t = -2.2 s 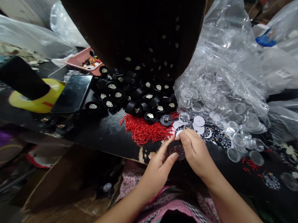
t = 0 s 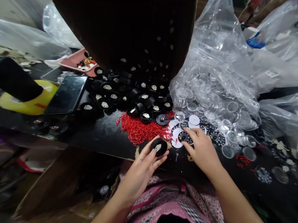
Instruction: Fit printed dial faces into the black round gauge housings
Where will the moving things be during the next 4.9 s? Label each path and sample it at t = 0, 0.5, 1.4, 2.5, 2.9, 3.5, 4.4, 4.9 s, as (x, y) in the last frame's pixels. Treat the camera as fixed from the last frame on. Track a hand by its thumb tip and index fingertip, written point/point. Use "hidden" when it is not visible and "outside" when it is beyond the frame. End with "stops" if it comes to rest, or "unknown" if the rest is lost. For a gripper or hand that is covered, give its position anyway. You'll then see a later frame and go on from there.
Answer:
black round gauge housing: (159, 147) (161, 150) (166, 150) (159, 148) (159, 144) (162, 147) (161, 147) hidden
black printed dial face: (184, 137) (187, 135) (168, 150) (160, 148) (160, 143) (164, 147) (162, 147) hidden
left hand: (156, 147)/(160, 137) (154, 145)/(164, 142) (165, 148)/(168, 139) (157, 148)/(160, 141) (157, 145)/(157, 135) (164, 152)/(164, 142) (162, 149)/(165, 141) unknown
right hand: (184, 141)/(184, 130) (186, 136)/(184, 129) (172, 145)/(174, 145) (172, 147)/(172, 147) (167, 149)/(166, 152) (169, 150)/(170, 157) (172, 151)/(167, 152) (167, 149)/(166, 150)

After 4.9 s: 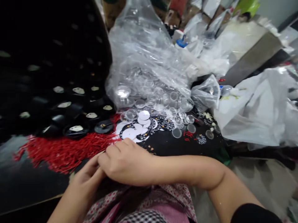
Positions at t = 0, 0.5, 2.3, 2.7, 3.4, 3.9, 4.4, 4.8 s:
black round gauge housing: hidden hidden hidden (90, 155) (97, 156) (98, 156) (101, 156) (101, 154)
black printed dial face: hidden hidden hidden (91, 154) (100, 155) (98, 156) (100, 155) (102, 154)
small red gauge needle: hidden hidden hidden (97, 160) (96, 159) (95, 158) (98, 156) (100, 154)
right hand: (106, 160)/(109, 161) (104, 161)/(107, 160) (111, 150)/(113, 151) (103, 153)/(106, 157) (109, 156)/(110, 162) (105, 158)/(107, 163) (108, 152)/(108, 157) (129, 118)/(131, 109)

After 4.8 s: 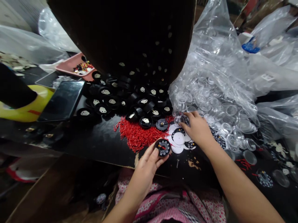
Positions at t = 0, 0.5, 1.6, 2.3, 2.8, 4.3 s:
black round gauge housing: (162, 125) (162, 125) (162, 123) (158, 151) (159, 147) (166, 172)
clear round plastic cover: (183, 120) (164, 147) hidden hidden hidden hidden
right hand: (182, 121)/(184, 113) (175, 141)/(168, 133) (160, 126)/(161, 116) (178, 153)/(176, 138) (178, 143)/(175, 141) (177, 170)/(173, 165)

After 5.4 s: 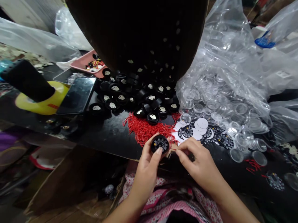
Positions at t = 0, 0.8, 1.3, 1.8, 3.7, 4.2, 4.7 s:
black round gauge housing: hidden (170, 149) (173, 146) hidden (110, 113) (108, 113) (100, 118)
right hand: (176, 150)/(176, 155) (177, 153)/(179, 162) (178, 155)/(177, 149) (181, 161)/(178, 160) (134, 107)/(147, 87) unknown

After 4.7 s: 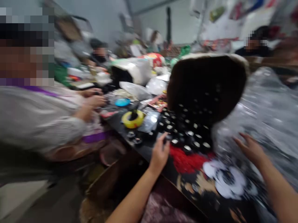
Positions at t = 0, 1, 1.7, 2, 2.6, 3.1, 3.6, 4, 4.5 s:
black round gauge housing: (165, 140) (189, 172) (197, 173) (195, 170) (203, 174) (203, 174) (204, 176) (209, 179) (208, 177)
black printed dial face: hidden (190, 172) (197, 173) (195, 170) (205, 174) (204, 175) (207, 177) stops
clear round plastic cover: hidden hidden hidden hidden hidden hidden hidden (244, 163) (256, 173)
left hand: (170, 144)/(170, 135) (192, 170)/(191, 166) (197, 171)/(197, 166) (195, 169)/(196, 163) (205, 178)/(204, 171) (205, 179)/(205, 171) (202, 175)/(202, 169) (204, 174)/(207, 170) (203, 172)/(208, 172)

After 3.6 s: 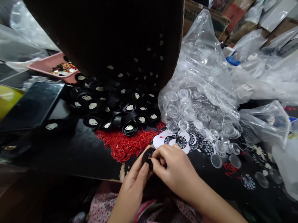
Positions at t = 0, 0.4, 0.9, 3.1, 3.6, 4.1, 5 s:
black round gauge housing: (150, 158) (155, 158) (154, 158) (30, 138) hidden hidden hidden
black round gauge housing: (51, 127) (51, 127) (51, 127) hidden (37, 147) (85, 154) (145, 163)
clear round plastic cover: hidden (188, 125) (196, 132) hidden hidden hidden hidden
left hand: (145, 159)/(148, 150) (148, 157)/(153, 149) (147, 155)/(154, 150) (27, 142)/(40, 130) (1, 163)/(44, 142) unknown
right hand: (156, 155)/(156, 160) (185, 127)/(185, 120) (193, 130)/(195, 127) unknown

